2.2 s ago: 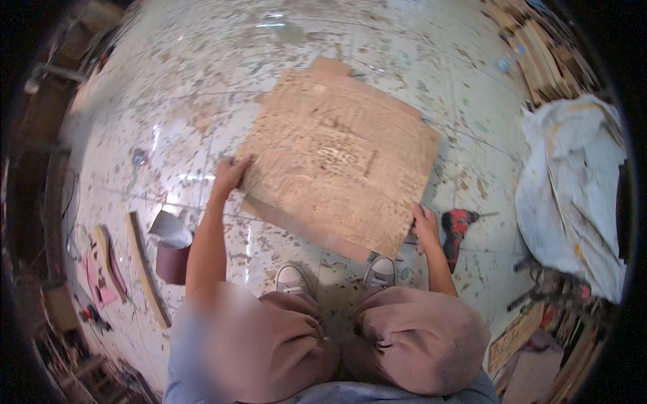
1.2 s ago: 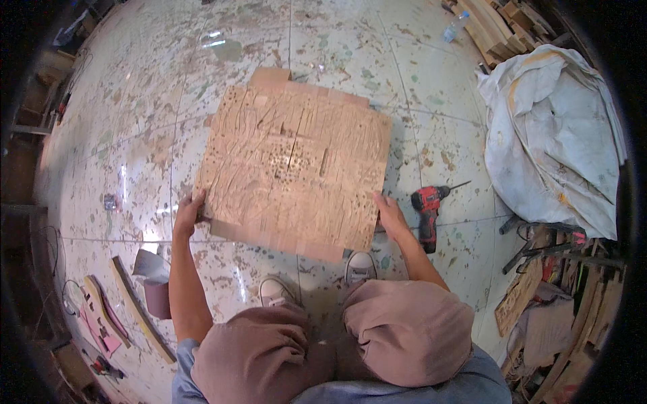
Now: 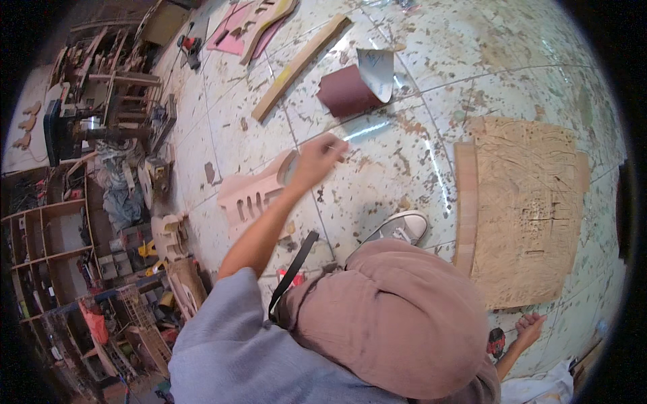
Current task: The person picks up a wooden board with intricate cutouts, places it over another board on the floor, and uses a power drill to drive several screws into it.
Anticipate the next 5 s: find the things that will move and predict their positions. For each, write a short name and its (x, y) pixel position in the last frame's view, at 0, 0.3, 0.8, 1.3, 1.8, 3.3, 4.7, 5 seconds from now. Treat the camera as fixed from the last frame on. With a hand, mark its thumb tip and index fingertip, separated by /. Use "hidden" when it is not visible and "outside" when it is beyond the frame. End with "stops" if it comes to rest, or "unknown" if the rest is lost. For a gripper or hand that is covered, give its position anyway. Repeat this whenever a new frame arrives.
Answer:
small plastic bag of screws: (406, 3) (406, 3) (406, 3) (406, 3) (409, 15) (457, 208) (416, 139) (427, 137)
left hand: (344, 146)/(343, 148) (293, 153)/(289, 162) (388, 71)/(380, 71) (400, 22)/(400, 11) (408, 22)/(398, 22) (445, 219)/(458, 200) (412, 146)/(418, 126) (420, 192)/(433, 182)
right hand: (545, 314)/(534, 312) (561, 307)/(553, 306) (549, 334)/(538, 338) (495, 373)/(490, 377) (497, 355)/(492, 363) (443, 220)/(450, 218) (508, 242)/(505, 241) (514, 268)/(508, 268)

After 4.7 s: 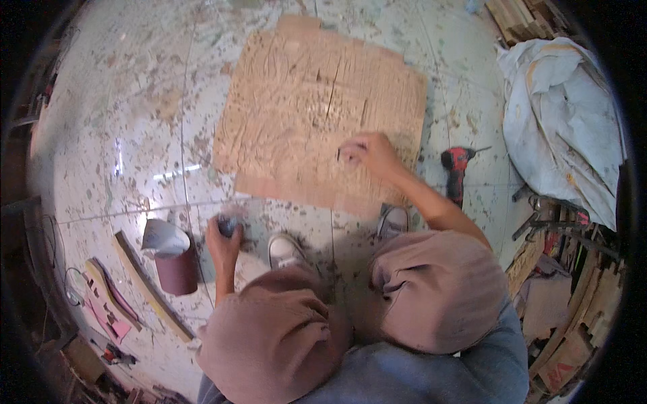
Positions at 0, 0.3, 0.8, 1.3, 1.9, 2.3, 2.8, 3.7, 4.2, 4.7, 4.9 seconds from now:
red and black cordless drill: (457, 163) (457, 163) (457, 163) (457, 163) (457, 167) (479, 166) (451, 121) (446, 145) (441, 100) (397, 31) (398, 33)
black screw: hidden hidden hidden (361, 176) (296, 132) (288, 130) (327, 112) (328, 149) (337, 115) (342, 91) (344, 94)
left hand: (237, 228)/(219, 216) (276, 238)/(269, 225) (318, 263)/(321, 254) (346, 197)/(360, 181) (299, 135)/(297, 132) (290, 132)/(290, 128) (320, 117)/(322, 112) (327, 154)/(328, 148) (329, 121)/(333, 115) (334, 93)/(339, 87) (333, 95)/(343, 90)
right hand: (348, 148)/(346, 151) (376, 145)/(375, 150) (385, 160)/(384, 160) (366, 185)/(363, 170) (448, 190)/(475, 175) (472, 182)/(482, 174) (460, 158)/(449, 137) (456, 178)/(446, 161) (452, 135)/(447, 123) (418, 63)/(432, 61) (419, 63)/(435, 61)

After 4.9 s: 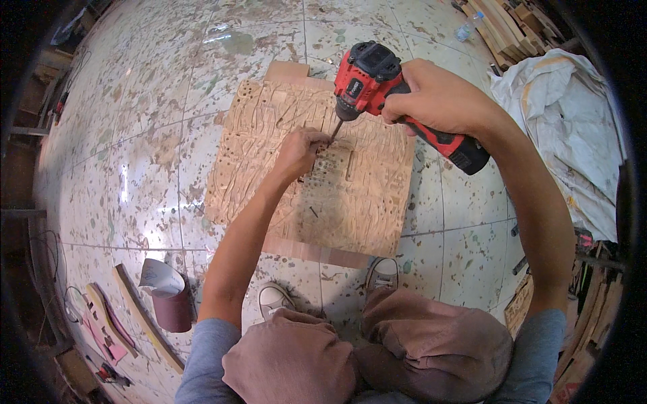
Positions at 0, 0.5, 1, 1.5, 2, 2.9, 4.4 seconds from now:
red and black cordless drill: (370, 83) (368, 86) (351, 79) (356, 82) (349, 72) (327, 49) (344, 59)
left hand: (318, 146)/(328, 140) (316, 148)/(329, 139) (410, 129)/(398, 82) (337, 247)/(340, 228) (294, 176)/(298, 157) (306, 146)/(313, 142) (320, 144)/(328, 139)
right hand: (390, 116)/(410, 109) (390, 122)/(401, 117) (396, 138)/(398, 126) (397, 126)/(404, 116) (395, 122)/(398, 113) (373, 93)/(384, 80) (388, 100)/(396, 90)

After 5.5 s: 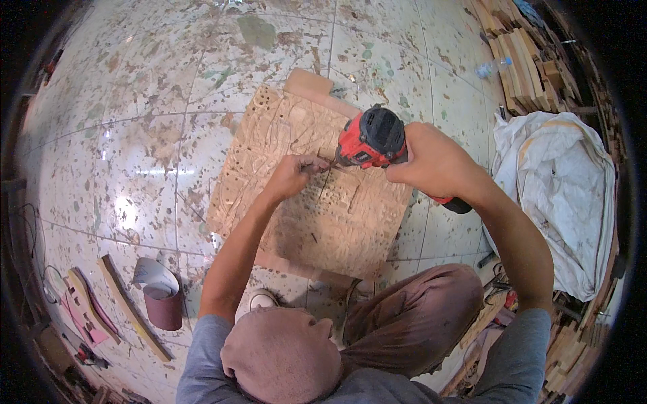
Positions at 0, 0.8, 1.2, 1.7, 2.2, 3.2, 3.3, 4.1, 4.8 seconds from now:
red and black cordless drill: (372, 139) (398, 163) (390, 173) (386, 171) (383, 170) (384, 173) (386, 168) (373, 175) (412, 159)
black screw: (329, 167) (317, 171) (312, 171) (313, 168) (312, 165) (315, 170) (316, 172) (316, 172) hidden
left hand: (315, 169)/(325, 166) (412, 165)/(404, 136) (413, 176)/(407, 146) (409, 170)/(399, 133) (407, 168)/(394, 131) (410, 176)/(395, 140) (409, 173)/(394, 136) (394, 177)/(378, 142) (178, 238)/(171, 230)
right hand: (396, 173)/(403, 159) (401, 190)/(404, 176) (406, 201)/(406, 174) (408, 199)/(402, 173) (404, 200)/(406, 181) (402, 198)/(401, 180) (401, 194)/(400, 176) (386, 190)/(385, 173) (421, 203)/(420, 182)

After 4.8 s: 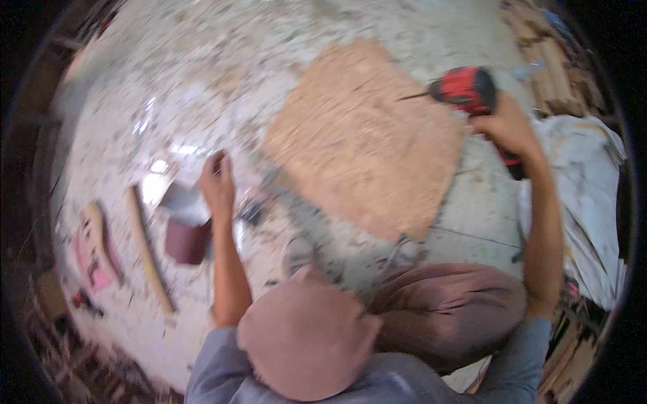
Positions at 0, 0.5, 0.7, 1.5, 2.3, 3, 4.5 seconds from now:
red and black cordless drill: (467, 92) (458, 122) (446, 142) (463, 120) (478, 126) (479, 124) (449, 118)
black screw: hidden hidden hidden hidden (356, 140) (357, 139) (387, 146)
left hand: (230, 159)/(223, 153) (317, 244)/(316, 237) (317, 244)/(318, 236) (317, 238)/(317, 238) (347, 140)/(353, 139) (357, 141)/(360, 137) (382, 145)/(390, 142)
right hand: (478, 130)/(475, 115) (470, 151)/(475, 135) (465, 167)/(474, 149) (482, 159)/(492, 144) (481, 171)/(475, 146) (484, 171)/(477, 149) (470, 155)/(477, 145)

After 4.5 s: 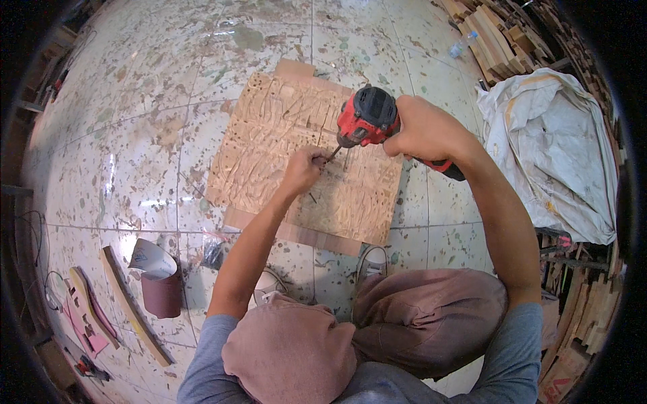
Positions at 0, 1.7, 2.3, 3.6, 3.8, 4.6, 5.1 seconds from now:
red and black cordless drill: (368, 118) (385, 128) (370, 141) (359, 145) (353, 144) (398, 94) (416, 132)
black screw: (326, 162) (316, 155) (317, 147) (316, 147) (314, 147) hidden hidden
left hand: (320, 162)/(328, 157) (401, 118)/(388, 95) (405, 135)/(399, 105) (388, 132)/(389, 115) (390, 136)/(387, 115) (208, 237)/(202, 230) (218, 262)/(218, 252)
right hand: (397, 149)/(406, 137) (393, 153)/(389, 137) (397, 156)/(402, 148) (387, 172)/(380, 150) (385, 165)/(382, 146) (403, 130)/(397, 99) (424, 166)/(418, 130)

